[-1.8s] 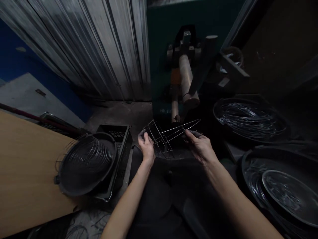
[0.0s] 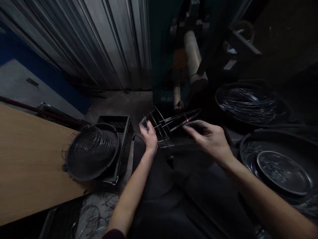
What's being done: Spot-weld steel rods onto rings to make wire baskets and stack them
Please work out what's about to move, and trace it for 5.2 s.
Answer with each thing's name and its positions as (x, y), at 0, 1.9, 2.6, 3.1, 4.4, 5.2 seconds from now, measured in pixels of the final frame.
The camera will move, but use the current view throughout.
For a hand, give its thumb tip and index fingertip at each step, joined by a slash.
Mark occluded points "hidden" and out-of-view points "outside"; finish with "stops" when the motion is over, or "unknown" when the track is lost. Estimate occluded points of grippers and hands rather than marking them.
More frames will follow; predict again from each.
wire basket with hoop handle: (163, 127) (168, 128) (165, 122) (165, 124) (162, 122) (163, 135)
short steel rod: hidden hidden (199, 120) (187, 113) hidden hidden
left hand: (151, 121)/(148, 121) (151, 126)/(154, 127) (150, 117)/(153, 119) (149, 118)/(152, 118) (146, 113)/(150, 114) (145, 128)/(149, 127)
right hand: (182, 127)/(185, 126) (268, 166)/(283, 172) (199, 121)/(199, 123) (190, 114)/(189, 116) (213, 133)/(212, 134) (222, 142)/(220, 140)

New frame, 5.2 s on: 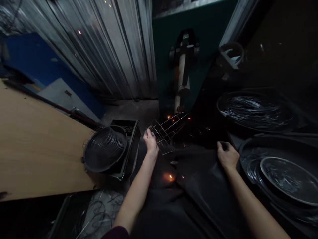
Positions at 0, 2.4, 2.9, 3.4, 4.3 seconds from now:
round wire basket: hidden (186, 151) (185, 157) (187, 158) (186, 135)
left hand: (148, 127)/(152, 127) (170, 138)/(166, 144) (168, 146)/(168, 143) (225, 169)/(233, 173) (181, 137)/(174, 119)
right hand: (218, 143)/(218, 143) (271, 195)/(273, 197) (262, 176)/(272, 183) (258, 115)/(225, 120) (183, 110)/(186, 112)

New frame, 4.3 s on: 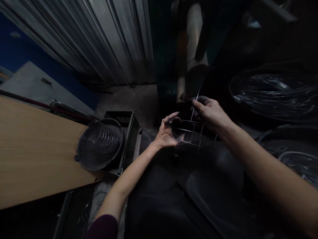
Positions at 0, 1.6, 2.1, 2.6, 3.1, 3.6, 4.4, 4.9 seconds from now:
round wire basket: (191, 135) (184, 117) (184, 117) (184, 117) (184, 117) (187, 118) (180, 116) (181, 117)
curved steel rod: hidden hidden hidden outside (268, 106) (206, 86) (187, 105) (192, 108)
left hand: (185, 136)/(175, 114) (163, 122)/(151, 105) (168, 144)/(163, 133) (315, 193)/(307, 177) (229, 143)/(229, 149) (176, 118)/(173, 91) (172, 112)/(160, 92) (172, 111)/(162, 89)
right hand: (189, 100)/(192, 102) (247, 104)/(245, 107) (274, 182)/(283, 183) outside (283, 77)/(282, 91) (200, 79)/(203, 83) (182, 84)/(190, 86) (186, 82)/(194, 82)

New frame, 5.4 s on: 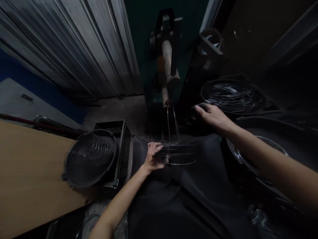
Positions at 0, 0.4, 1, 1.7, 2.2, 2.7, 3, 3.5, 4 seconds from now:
round wire basket: (176, 153) (178, 155) (179, 159) (180, 166) (183, 178) (182, 170) (182, 168) (183, 168) (185, 170)
left hand: (166, 157)/(163, 147) (167, 161)/(172, 155) (189, 174)/(202, 176) (166, 135)/(171, 131) (182, 146)/(189, 145) (173, 141)/(178, 138) (174, 134)/(177, 137) (194, 137)/(193, 142) (176, 142)/(172, 135)

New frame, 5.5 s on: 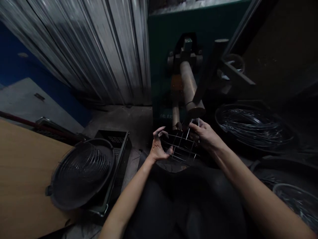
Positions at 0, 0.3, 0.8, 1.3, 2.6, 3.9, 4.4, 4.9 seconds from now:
round wire basket: (180, 146) (179, 142) (180, 143) (176, 144) (180, 150) (191, 217) outside outside
left hand: (172, 147)/(164, 129) (171, 141)/(162, 122) (171, 138)/(162, 119) (167, 138)/(154, 120) (167, 145)/(158, 124) (179, 181)/(180, 165) (178, 188)/(182, 184) (171, 200)/(172, 187)
right hand: (185, 123)/(191, 123) (182, 118)/(189, 119) (189, 111)/(195, 118) (183, 117)/(191, 118) (192, 109)/(200, 114) (185, 189)/(185, 184) (278, 217)/(242, 197) unknown

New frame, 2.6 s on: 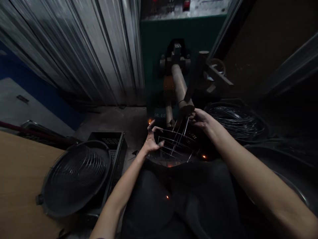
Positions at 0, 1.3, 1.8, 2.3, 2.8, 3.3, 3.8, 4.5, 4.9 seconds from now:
round wire basket: (175, 145) (187, 200) outside outside outside outside (190, 205) (188, 199) (184, 195)
left hand: (163, 141)/(154, 122) (176, 170)/(176, 157) (176, 173)/(179, 172) (170, 189)/(169, 178) (176, 178)/(179, 166) (174, 159)/(177, 154) (172, 130)/(171, 128) (169, 130)/(169, 128) (168, 130)/(167, 128)
right hand: (183, 107)/(191, 111) (182, 176)/(181, 173) (251, 185)/(227, 176) unknown

